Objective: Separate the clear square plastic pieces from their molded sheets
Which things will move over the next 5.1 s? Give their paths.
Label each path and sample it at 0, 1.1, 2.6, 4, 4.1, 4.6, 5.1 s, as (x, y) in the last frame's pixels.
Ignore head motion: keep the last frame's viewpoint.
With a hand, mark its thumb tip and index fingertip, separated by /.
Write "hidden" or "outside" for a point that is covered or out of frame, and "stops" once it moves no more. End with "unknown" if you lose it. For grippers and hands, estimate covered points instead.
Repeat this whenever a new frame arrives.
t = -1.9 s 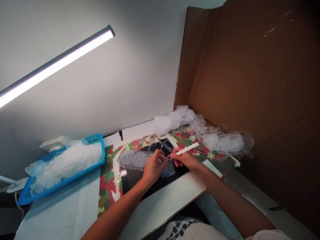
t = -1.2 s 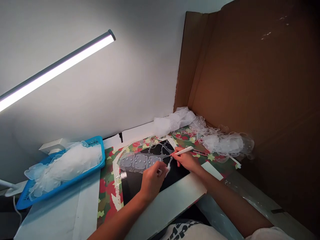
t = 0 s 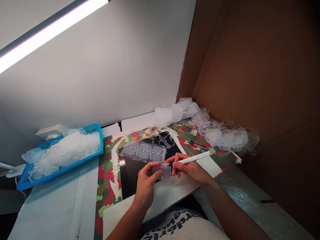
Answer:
white craft knife: (193, 158) (195, 157) (170, 166) (172, 140) (172, 140) (165, 144) (155, 155)
clear square plastic piece: (166, 171) hidden hidden (182, 166) (182, 166) hidden hidden
clear square plastic piece: hidden (159, 154) (159, 154) (160, 156) (161, 160) hidden hidden
left hand: (162, 170)/(160, 165) (155, 173)/(158, 161) (155, 176)/(157, 163) (158, 155)/(159, 160) (160, 166)/(163, 169) (141, 164)/(145, 157) (142, 167)/(145, 158)
right hand: (175, 163)/(177, 168) (174, 154)/(177, 159) (158, 162)/(158, 165) (161, 144)/(167, 147) (162, 143)/(166, 146) (154, 148)/(157, 150) (145, 155)/(148, 158)

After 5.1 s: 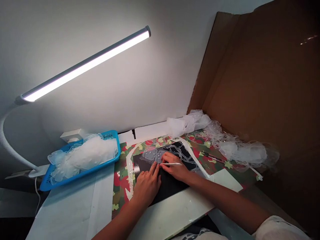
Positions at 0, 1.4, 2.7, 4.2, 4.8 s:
white craft knife: (171, 164) (179, 146) (206, 173) (170, 177) (178, 171)
partly cut clear plastic sheet: (165, 155) (168, 160) (169, 162) (170, 159) (167, 157)
clear square plastic piece: hidden (162, 164) (142, 180) hidden hidden
left hand: (157, 176)/(160, 166) (162, 158)/(160, 160) (149, 157)/(149, 157) (153, 183)/(156, 175) (152, 184)/(156, 175)
right hand: (161, 164)/(164, 166) (164, 152)/(170, 155) (194, 180)/(193, 182) (160, 174)/(162, 177) (169, 159)/(167, 162)

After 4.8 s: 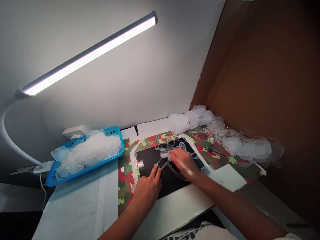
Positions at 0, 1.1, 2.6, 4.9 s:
white craft knife: (183, 166) hidden (210, 169) (215, 122)
partly cut clear plastic sheet: (171, 152) hidden (185, 143) hidden
clear square plastic piece: hidden (152, 191) (163, 196) hidden
clear square plastic piece: hidden (161, 169) (175, 163) hidden
left hand: (157, 179)/(160, 170) (157, 166)/(159, 167) (172, 169)/(170, 163) unknown

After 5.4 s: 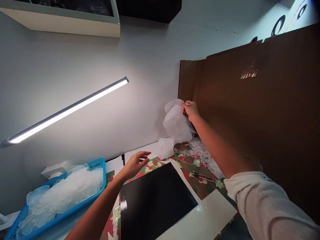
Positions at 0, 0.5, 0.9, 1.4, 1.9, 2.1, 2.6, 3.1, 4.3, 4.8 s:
white craft knife: (194, 124) (190, 84) (231, 151) (200, 184) (204, 203) (201, 199) (209, 209) (177, 180) (182, 172) (184, 165)
full molded clear plastic sheet: (177, 123) (169, 134) (156, 168) (154, 198) (154, 199) (153, 196) (158, 222) (157, 225) (153, 219) (153, 219)
left hand: (150, 159)/(152, 155) (157, 136)/(151, 126) (121, 179)/(124, 150) (125, 186)/(130, 177) outside/(137, 232) outside/(136, 239) outside (161, 215)/(161, 192) (174, 203)/(174, 186) (173, 203)/(174, 185)
right hand: (182, 105)/(186, 106) (167, 94)/(179, 91) (187, 136)/(200, 136) (185, 170)/(193, 173) (192, 189)/(185, 185) (189, 186)/(184, 186) (190, 198)/(198, 201) (172, 173)/(177, 171) (172, 180)/(176, 181) (172, 168)/(172, 171)

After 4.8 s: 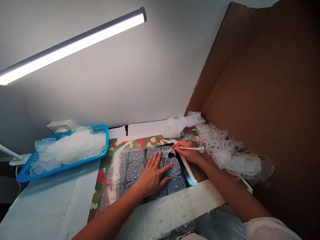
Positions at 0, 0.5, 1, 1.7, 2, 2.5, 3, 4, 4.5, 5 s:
white craft knife: (188, 149) (184, 158) (180, 153) (182, 157) (180, 159) (181, 160) (201, 148) (177, 146) (182, 140) (184, 196)
full molded clear plastic sheet: (147, 185) (147, 185) (147, 185) (147, 185) (147, 185) (147, 185) (147, 185) (147, 185) (152, 182) (148, 192)
clear square plastic piece: (169, 152) (167, 152) (167, 152) (167, 152) (167, 152) (167, 152) (175, 147) (165, 149) (138, 155) (152, 173)
right hand: (174, 148)/(174, 151) (171, 159)/(171, 160) (168, 152)/(167, 154) (170, 160)/(172, 161) (167, 161)/(169, 162) (168, 161)/(165, 159) (187, 144)/(189, 149) (168, 145)/(169, 150) (175, 140)/(176, 143) (165, 170)/(161, 171)

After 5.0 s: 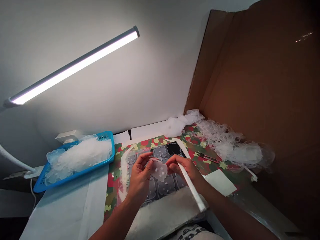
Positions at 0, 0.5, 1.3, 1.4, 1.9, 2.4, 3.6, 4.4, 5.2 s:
white craft knife: (191, 187) (184, 199) (217, 155) (197, 159) (162, 152) (191, 163) (197, 187) hidden hidden
left hand: (153, 161)/(151, 155) (152, 165)/(151, 161) (137, 161)/(132, 157) (136, 159)/(132, 158) (141, 143)/(146, 141) (147, 186)/(151, 170) (142, 204)/(145, 196) (169, 165)/(169, 156) unknown
right hand: (170, 165)/(167, 168) (165, 174)/(166, 173) (213, 145)/(215, 147) (194, 148)/(196, 150) (159, 149)/(160, 142) (181, 161)/(189, 165) (185, 174)/(190, 175) unknown

